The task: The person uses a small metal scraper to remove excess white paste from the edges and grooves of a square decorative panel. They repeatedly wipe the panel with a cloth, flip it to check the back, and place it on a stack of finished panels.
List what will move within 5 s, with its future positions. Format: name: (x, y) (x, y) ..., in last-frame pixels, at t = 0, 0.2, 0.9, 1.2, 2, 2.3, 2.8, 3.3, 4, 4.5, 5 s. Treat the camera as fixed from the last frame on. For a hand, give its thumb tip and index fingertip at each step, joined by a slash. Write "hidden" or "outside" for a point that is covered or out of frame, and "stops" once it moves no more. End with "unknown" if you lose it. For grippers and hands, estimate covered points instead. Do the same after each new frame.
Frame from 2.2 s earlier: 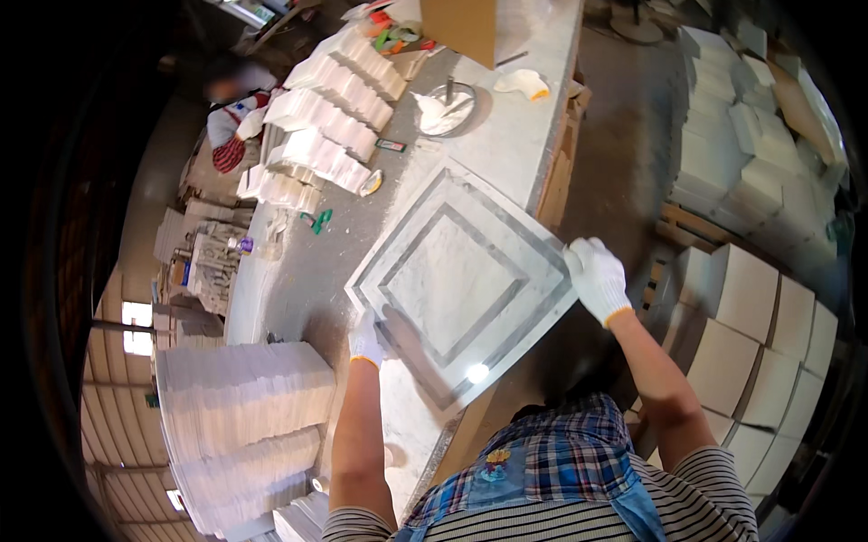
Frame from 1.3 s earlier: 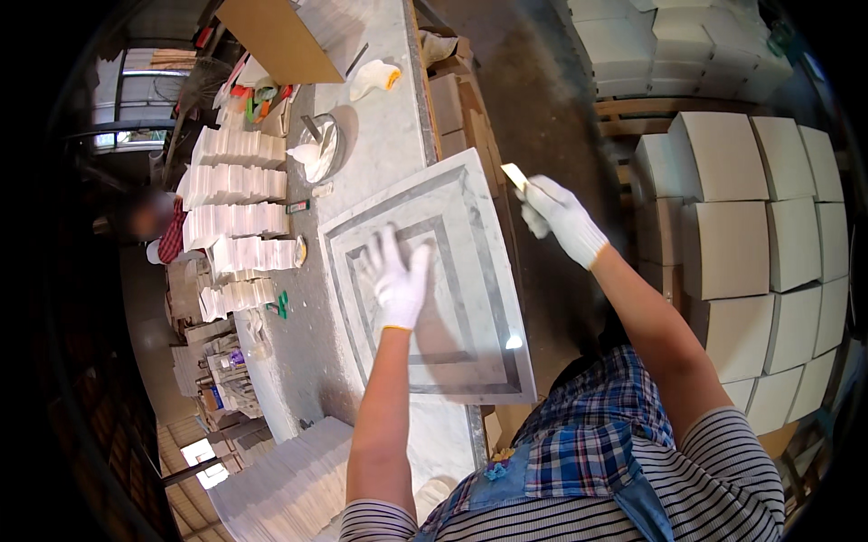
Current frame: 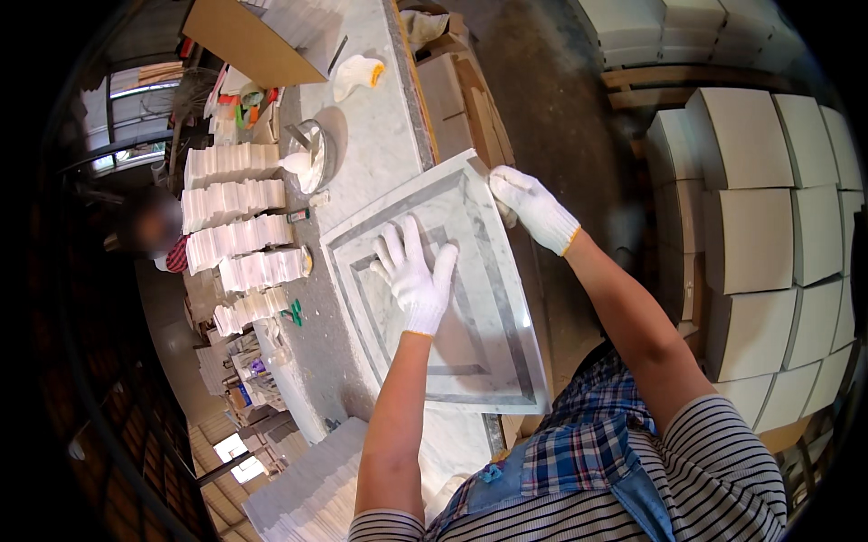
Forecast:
square marble panel with gray inlay borders: (427, 291) (425, 293) (429, 295) (429, 297) (426, 298) (427, 293) (429, 298) (429, 297) (430, 297) (414, 330) (421, 315)
small metal scraper blade: (480, 168) (487, 187) (507, 247) (515, 282) (539, 361) (543, 386) (542, 358) (547, 379) (546, 364) (616, 316) (543, 203)
left hand: (453, 249)/(405, 220) (452, 248)/(406, 219) (449, 240)/(403, 212) (446, 240)/(400, 213) (448, 232)/(401, 204) (445, 228)/(401, 200) (467, 280)/(427, 243) unknown
right hand: (492, 181)/(489, 198) (499, 201)/(499, 218) (515, 258)/(516, 274) (524, 294)/(522, 306) (543, 368)/(543, 377) (551, 390)/(551, 401) (548, 368)/(545, 379) (550, 389)/(549, 398) (551, 376)/(545, 385) (629, 329)/(618, 318) (560, 225)/(558, 211)

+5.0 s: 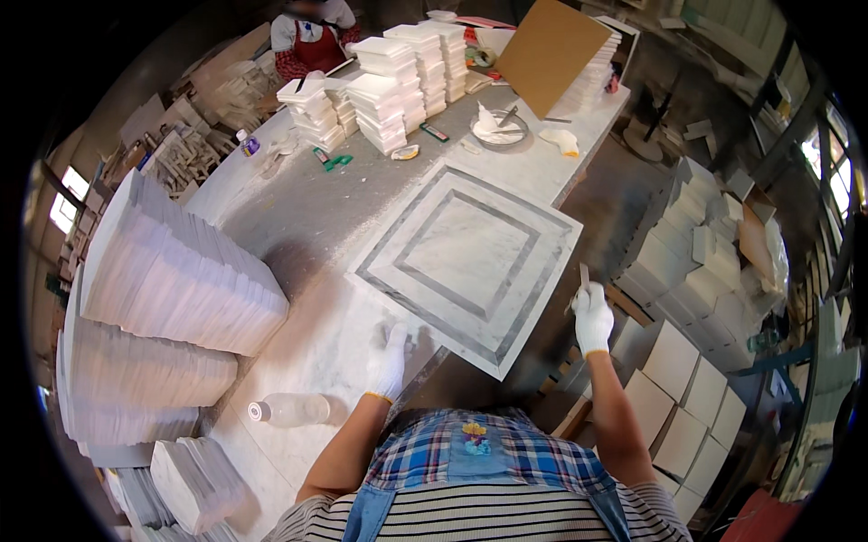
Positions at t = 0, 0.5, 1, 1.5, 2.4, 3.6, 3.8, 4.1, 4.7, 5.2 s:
square marble panel with gray inlay borders: (467, 257) (465, 253) (472, 257) (466, 254) (482, 249) stops
small metal scraper blade: (585, 276) (559, 211) (576, 232) (549, 326) (574, 221) (565, 229) (567, 228) (564, 233) (549, 268) (530, 307)
left hand: (399, 325)/(398, 325) (394, 309)/(397, 321) (392, 279)/(384, 297) (386, 210)/(377, 221) (512, 249)/(505, 216) stops
right hand: (583, 291)/(583, 288) (566, 217)/(569, 216) (582, 242)/(583, 243) (552, 343)/(553, 342) (573, 232)/(565, 234) (566, 237)/(556, 246) (567, 232)/(556, 241) (565, 242)/(555, 254) (553, 277)/(539, 285) (533, 314)/(522, 324)

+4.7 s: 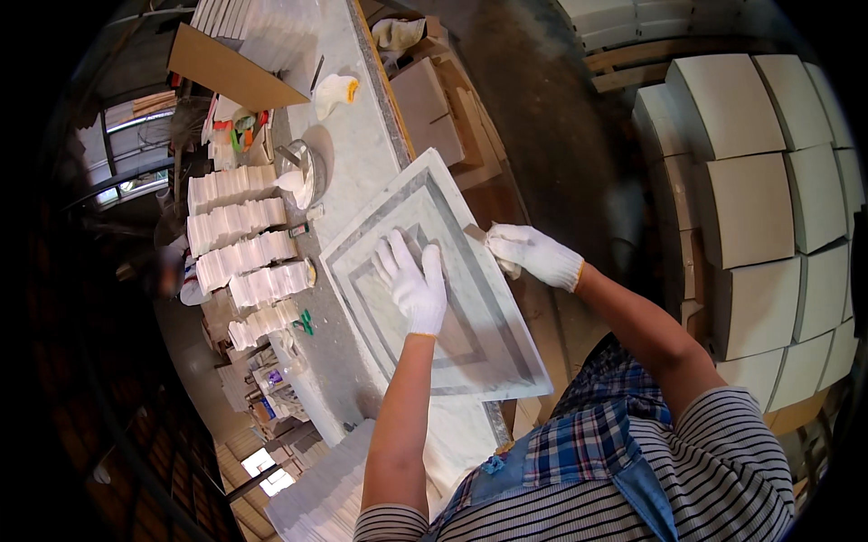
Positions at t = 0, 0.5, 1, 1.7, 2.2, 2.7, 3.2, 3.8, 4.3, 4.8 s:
square marble panel with gray inlay borders: (422, 287) (424, 288) (426, 288) (424, 292) (423, 296) (420, 298) (423, 298) (435, 281) (414, 300) (409, 303)
small metal scraper blade: (477, 234) (507, 292) (485, 237) (539, 353) (577, 339) (451, 176) (406, 152) (522, 182) (528, 373) (442, 144)
right hand: (490, 244)/(492, 259) (516, 301)/(520, 314) (497, 246)/(505, 262) (547, 360)/(546, 370) (589, 347)/(589, 358) (475, 175)/(480, 167) (418, 153)/(426, 141) (538, 194)/(551, 185) (544, 379)/(537, 365) (456, 155)/(457, 171)

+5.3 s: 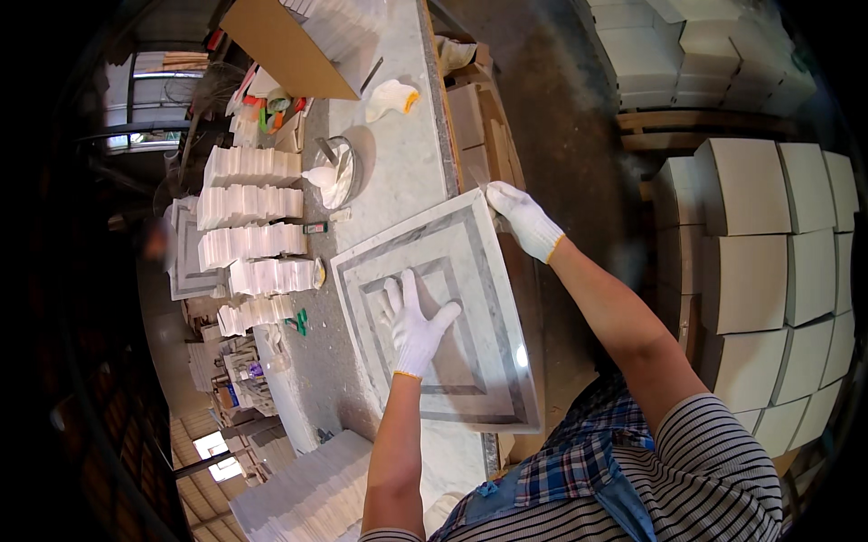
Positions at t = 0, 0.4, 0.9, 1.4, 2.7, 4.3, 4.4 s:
small metal scraper blade: (480, 182) (477, 179) (479, 190) (488, 210) (495, 241) (501, 272) (501, 273)
right hand: (488, 191)/(474, 195) (485, 188)/(480, 203) (489, 198)/(487, 217) (499, 221)/(505, 240) (505, 253)/(510, 270) (511, 283)/(511, 296) (512, 286)/(511, 299)

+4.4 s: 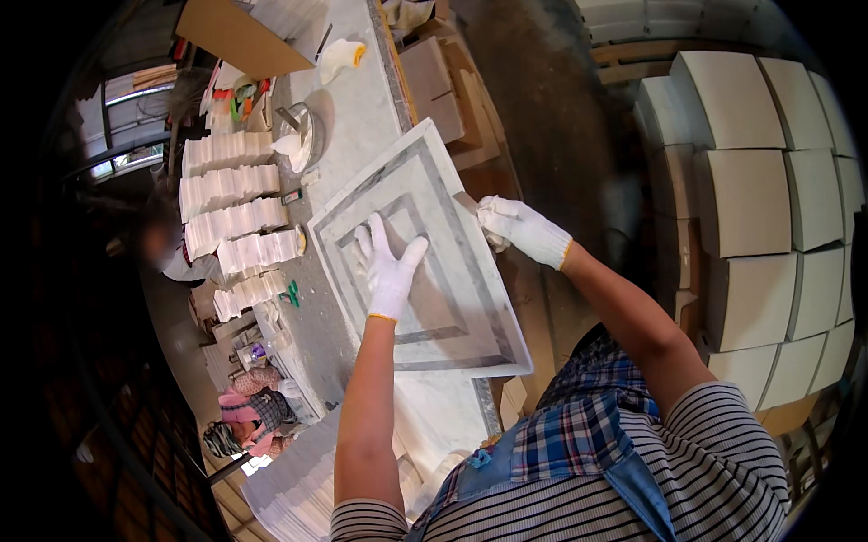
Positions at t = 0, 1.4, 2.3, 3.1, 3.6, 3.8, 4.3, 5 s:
square marble panel with gray inlay borders: (407, 263) (405, 271) hidden (409, 268) (407, 272) (407, 269) (405, 270) (397, 278)
small metal scraper blade: (468, 202) (499, 285) (512, 308) (498, 270) (505, 302) (494, 275) (546, 317) (561, 174)
left hand: (424, 240)/(371, 214) (470, 322)/(415, 263) unknown
right hand: (480, 214)/(483, 229) (510, 293)/(510, 304) (524, 322)/(523, 330) (514, 289)/(515, 298) (517, 314)/(515, 320) (508, 289)/(509, 301) (567, 325)/(553, 320) (578, 187)/(569, 184)

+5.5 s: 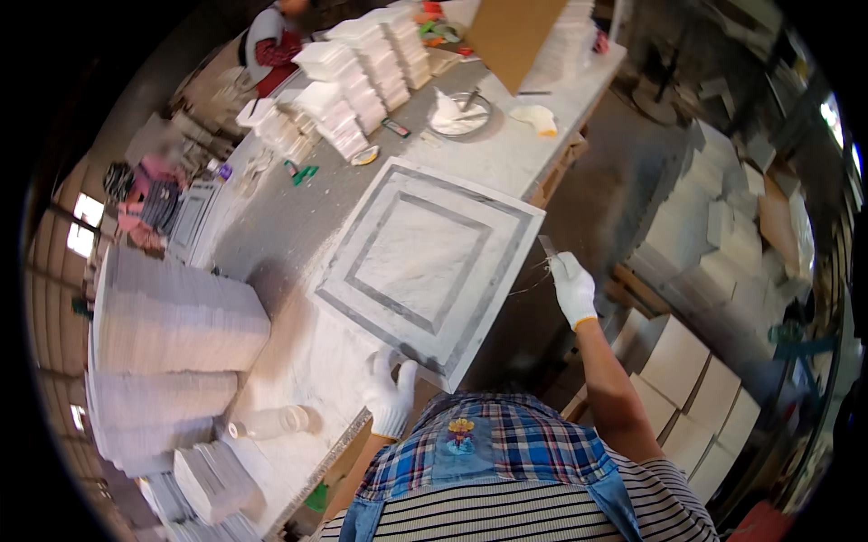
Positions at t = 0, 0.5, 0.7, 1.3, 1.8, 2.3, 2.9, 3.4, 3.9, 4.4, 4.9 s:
square marble panel with gray inlay borders: (419, 263) (423, 259) (427, 261) (401, 263) (382, 264) (385, 262) (386, 260) (390, 255) (399, 266) (389, 274) (389, 274)
small metal scraper blade: (548, 247) (520, 202) (536, 218) (484, 342) (494, 266) (489, 257) (472, 334) (470, 372) (477, 326) (397, 303) (328, 365)
left hand: (412, 365)/(389, 349) (367, 320)/(367, 329) (360, 305)/(358, 312) (333, 243)/(330, 247) (364, 283)/(342, 248) (378, 302)/(354, 254) (378, 296)/(354, 251) (382, 294)/(361, 255) (443, 324)/(443, 311) (372, 332)/(379, 322) (331, 417)/(310, 413)
right hand: (555, 261)/(557, 260) (531, 209)/(535, 208) (544, 230)/(550, 232) (498, 358)/(497, 351) (499, 279)/(491, 288) (489, 269)/(479, 281) (476, 343)/(465, 355) (477, 381)/(467, 391) (482, 351)/(477, 333) (411, 324)/(407, 322) (333, 379)/(332, 378)

